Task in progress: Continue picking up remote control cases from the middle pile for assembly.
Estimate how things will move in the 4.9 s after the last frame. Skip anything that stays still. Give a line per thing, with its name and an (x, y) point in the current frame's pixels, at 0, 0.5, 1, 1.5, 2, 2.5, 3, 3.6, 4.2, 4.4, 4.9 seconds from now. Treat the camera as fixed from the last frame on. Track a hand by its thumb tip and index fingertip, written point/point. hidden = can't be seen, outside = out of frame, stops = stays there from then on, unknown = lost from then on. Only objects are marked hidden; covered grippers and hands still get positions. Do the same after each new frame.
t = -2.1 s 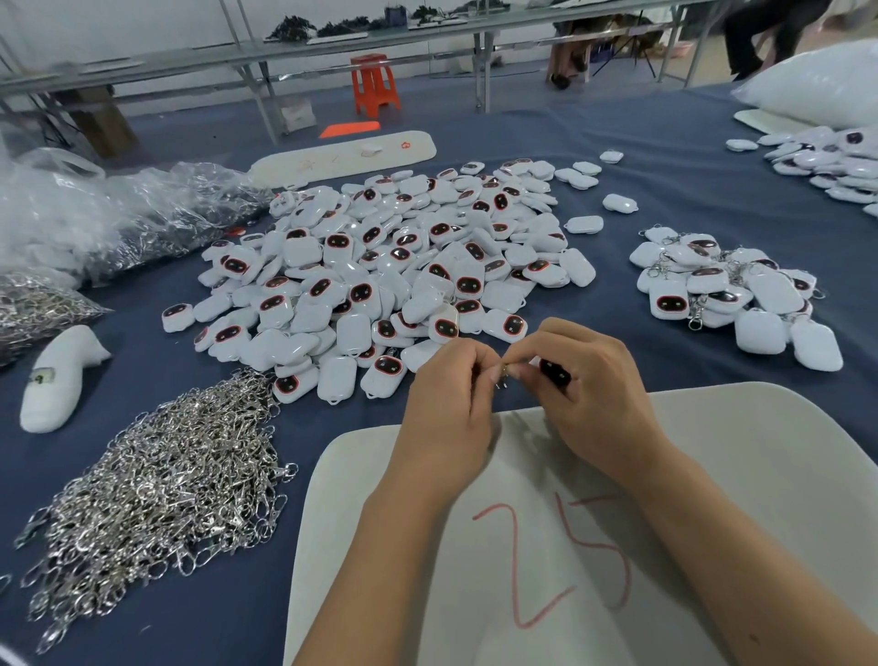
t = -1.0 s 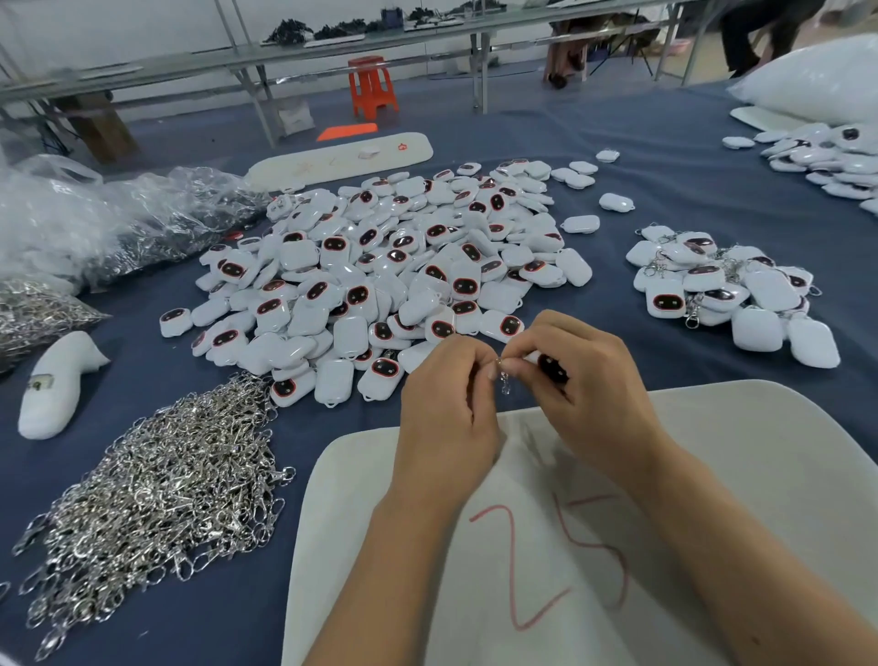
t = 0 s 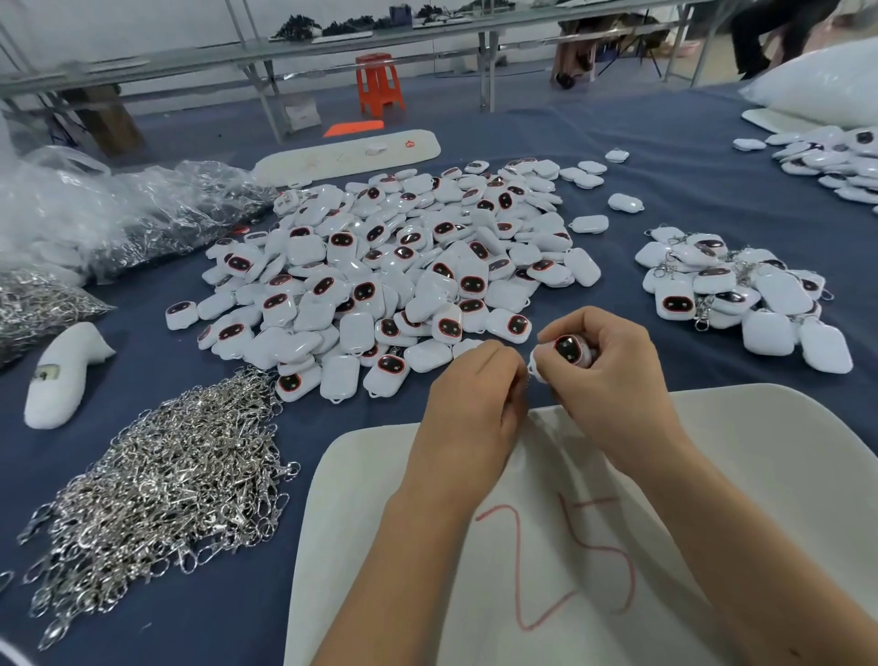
white remote case: (564, 354) (552, 353) (550, 351) (539, 357) (545, 353) (546, 356) (541, 358) (544, 343) (550, 353) (549, 345) (554, 346)
metal keychain clasp: hidden hidden hidden hidden (511, 374) (506, 370) (508, 364) (511, 357) (508, 356) (507, 356) (498, 365)
left hand: (511, 380)/(515, 387) (509, 368)/(510, 376) (497, 373)/(513, 369) (489, 385)/(507, 389) (514, 379)/(514, 370) (512, 370)/(512, 368) (489, 381)/(498, 387) (504, 360)/(502, 358) (482, 375)/(503, 370) (498, 359)/(501, 357) (505, 365)/(518, 372)
right hand: (539, 350)/(542, 343) (533, 344)/(537, 340) (532, 340)/(537, 338) (518, 358)/(522, 350) (532, 345)/(531, 339) (530, 345)/(534, 340) (522, 343)/(537, 343) (541, 326)/(535, 337) (535, 335)/(545, 346) (542, 326)/(541, 335) (539, 329)/(546, 336)

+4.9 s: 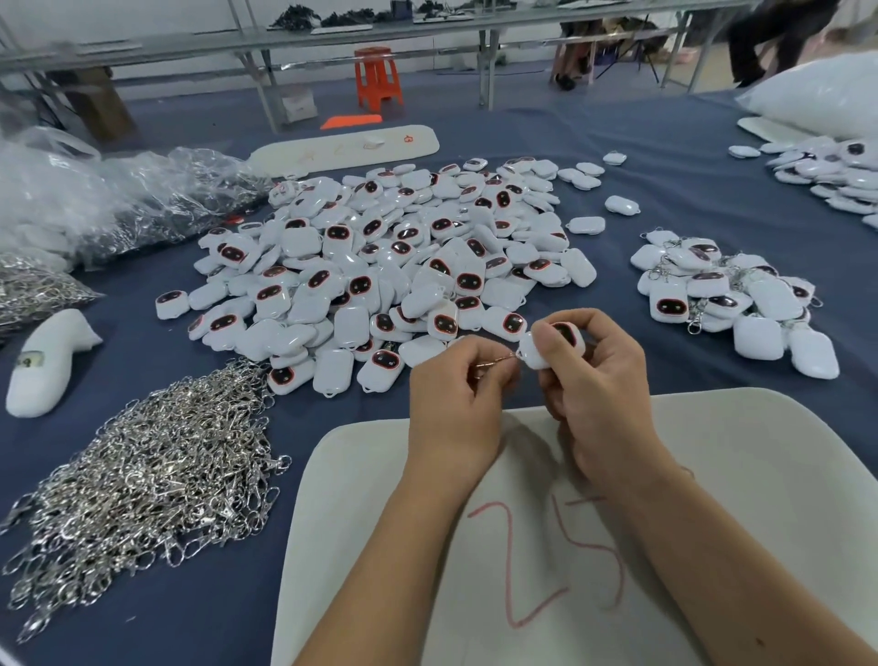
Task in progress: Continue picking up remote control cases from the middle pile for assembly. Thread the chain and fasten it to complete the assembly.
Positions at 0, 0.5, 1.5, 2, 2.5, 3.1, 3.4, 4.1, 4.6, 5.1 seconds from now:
white remote case: (550, 345) (548, 339) (545, 341) (640, 287) (707, 330) stops
metal keychain clasp: (494, 363) (495, 357) (494, 360) (600, 302) hidden hidden hidden hidden hidden hidden
white remote case: (468, 348) (468, 348) (468, 348) (468, 348) (489, 361) (515, 377) (489, 366) (301, 408) (543, 361) (549, 371)
metal keychain clasp: hidden hidden hidden hidden hidden hidden hidden (269, 410) (488, 351) (492, 364)
left hand: (500, 363)/(514, 370) (505, 355)/(512, 355) (499, 360)/(501, 367) (590, 308)/(597, 290) (520, 338)/(507, 324) (508, 369)/(494, 364) (379, 373)/(370, 386) (230, 421)/(261, 412) (472, 358)/(475, 355) (470, 366)/(482, 355)
right hand: (536, 327)/(543, 335) (542, 323)/(541, 327) (535, 320)/(537, 330) (625, 287)/(656, 262) (555, 343)/(543, 308) (493, 384)/(486, 374) (493, 379)/(457, 336) (267, 414)/(278, 426) (502, 352)/(505, 370) (512, 365)/(512, 370)

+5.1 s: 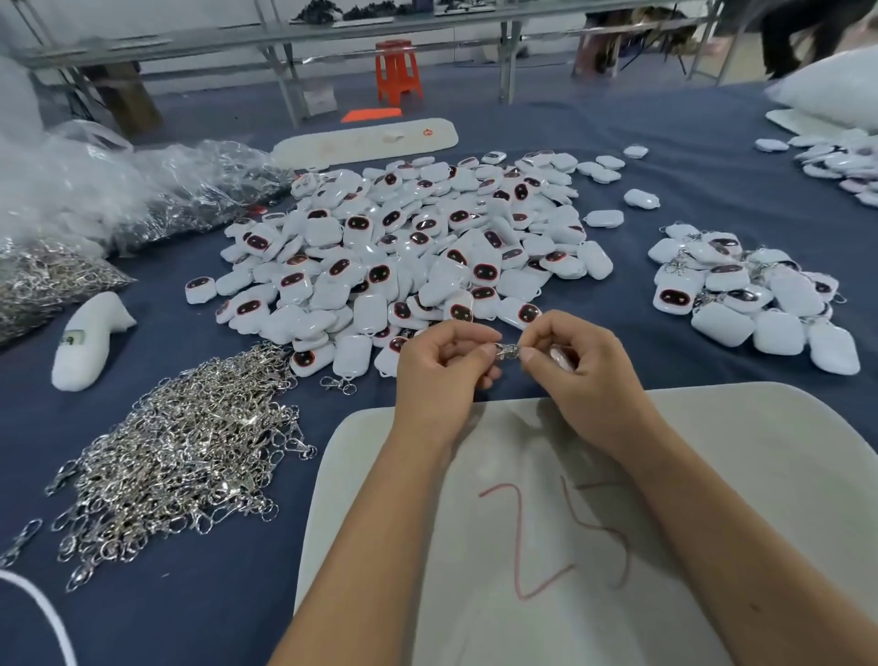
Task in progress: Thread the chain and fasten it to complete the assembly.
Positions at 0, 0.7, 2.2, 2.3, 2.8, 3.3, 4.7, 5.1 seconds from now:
white remote case: (562, 358) (562, 360) (565, 358) (567, 357) (570, 353) (562, 355) (580, 350) (578, 346)
left hand: (485, 354)/(497, 343) (491, 353)/(497, 345) (508, 360)/(513, 359) (507, 357)/(511, 358) (512, 352)/(516, 348) (502, 346)/(509, 346) (511, 334)/(514, 329) (517, 340)/(521, 343)
right hand: (526, 353)/(526, 358) (514, 351)/(520, 361) (528, 355)/(528, 334) (527, 351)/(531, 332) (530, 345)/(526, 343) (525, 342)/(522, 338) (527, 336)/(524, 331) (532, 337)/(529, 336)

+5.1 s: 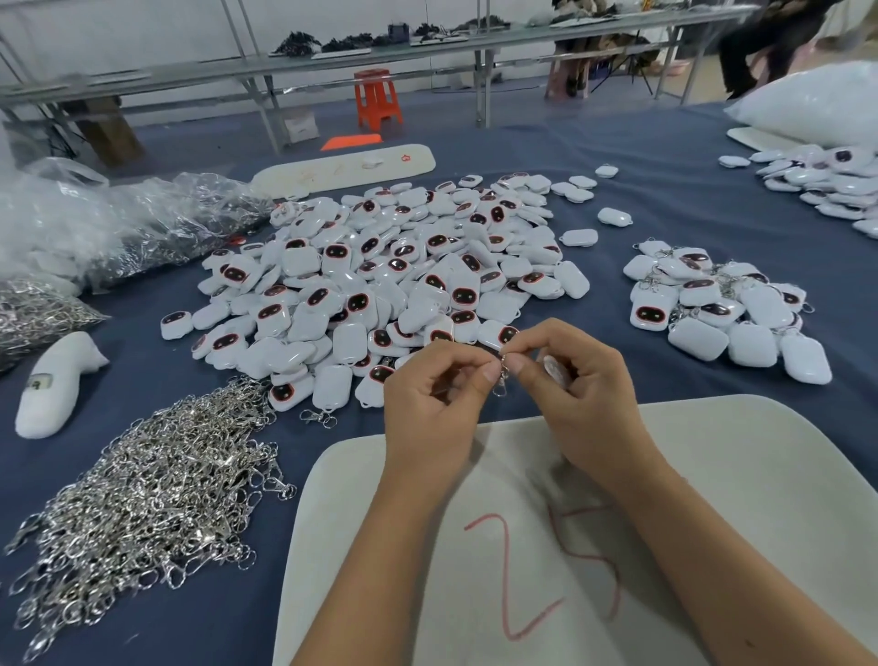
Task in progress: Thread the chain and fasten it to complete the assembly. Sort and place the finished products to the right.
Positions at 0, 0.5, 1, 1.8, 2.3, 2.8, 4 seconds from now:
white remote case: (556, 369) (554, 372) (558, 372) (554, 374) (558, 367) (544, 350) (534, 349)
left hand: (495, 366)/(499, 369) (490, 366)/(501, 378) (487, 359)/(506, 362) (488, 369)/(498, 380) (488, 362)/(499, 375) (492, 375)/(501, 383) (497, 385)/(500, 391)
right hand: (510, 361)/(507, 361) (509, 365)/(508, 369) (515, 357)/(512, 363) (508, 364)/(508, 374) (523, 341)/(534, 363) (536, 346)/(521, 326) (520, 348)/(533, 327)

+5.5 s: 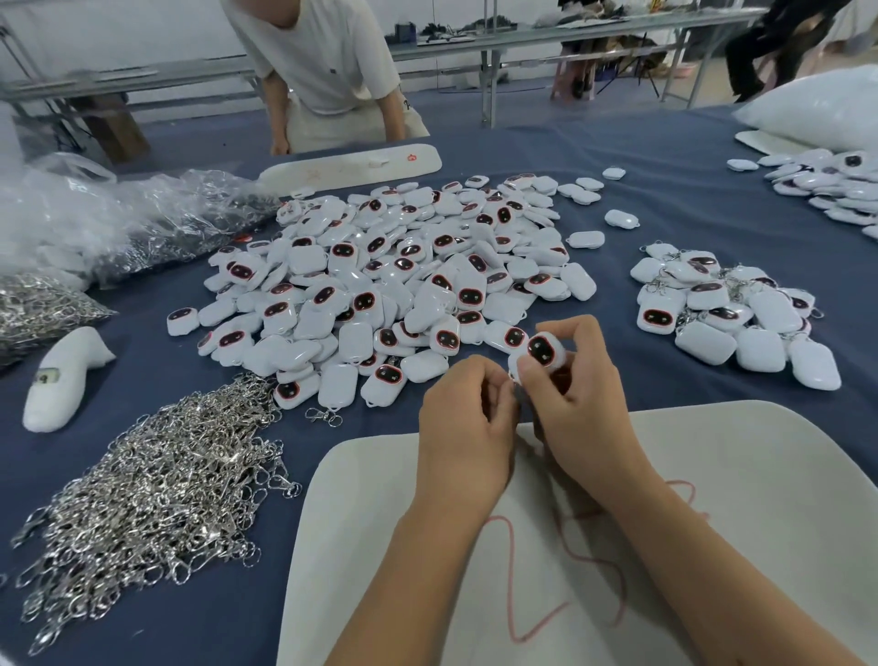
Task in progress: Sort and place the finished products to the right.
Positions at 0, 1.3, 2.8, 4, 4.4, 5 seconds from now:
metal keychain clasp: hidden hidden hidden (489, 360) (482, 363) (484, 380)
left hand: (504, 384)/(507, 396) (491, 375)/(495, 376) (478, 373)/(491, 376) (489, 367)/(485, 359) (491, 368)/(470, 357) (487, 382)/(481, 375)
right hand: (522, 354)/(537, 344) (507, 365)/(537, 353) (521, 351)/(534, 348) (532, 340)/(532, 339) (535, 342)/(534, 342) (519, 358)/(538, 357)

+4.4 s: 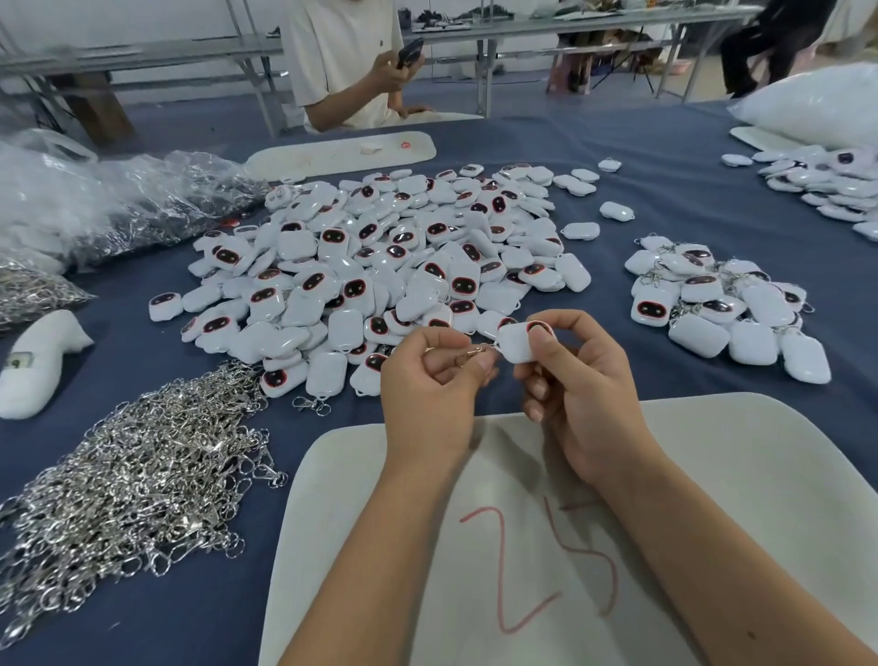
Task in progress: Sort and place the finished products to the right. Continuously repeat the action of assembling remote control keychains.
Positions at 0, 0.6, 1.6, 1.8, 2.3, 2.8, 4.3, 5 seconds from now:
white remote case: (524, 341) (521, 356) (523, 345) (549, 338) (696, 287) stops
metal keychain clasp: (475, 353) (477, 370) (491, 358) (519, 357) hidden hidden hidden hidden
white remote case: (370, 373) (370, 373) (370, 373) (370, 373) (370, 373) hidden hidden (530, 402)
metal keychain clasp: (311, 405) (311, 405) (311, 405) (311, 405) (311, 405) hidden (487, 371) (501, 370)
left hand: (484, 358)/(463, 347) (479, 372)/(473, 365) (483, 362)/(486, 368) (511, 364)/(513, 367) (543, 341)/(557, 334) (346, 365)/(356, 340) (479, 379)/(476, 369) (497, 379)/(502, 378)
right hand: (530, 332)/(528, 332) (513, 348)/(532, 347) (528, 330)/(526, 331) (555, 312)/(552, 324) (586, 320)/(606, 291) (388, 382)/(354, 364) (495, 371)/(487, 365) (507, 360)/(509, 372)

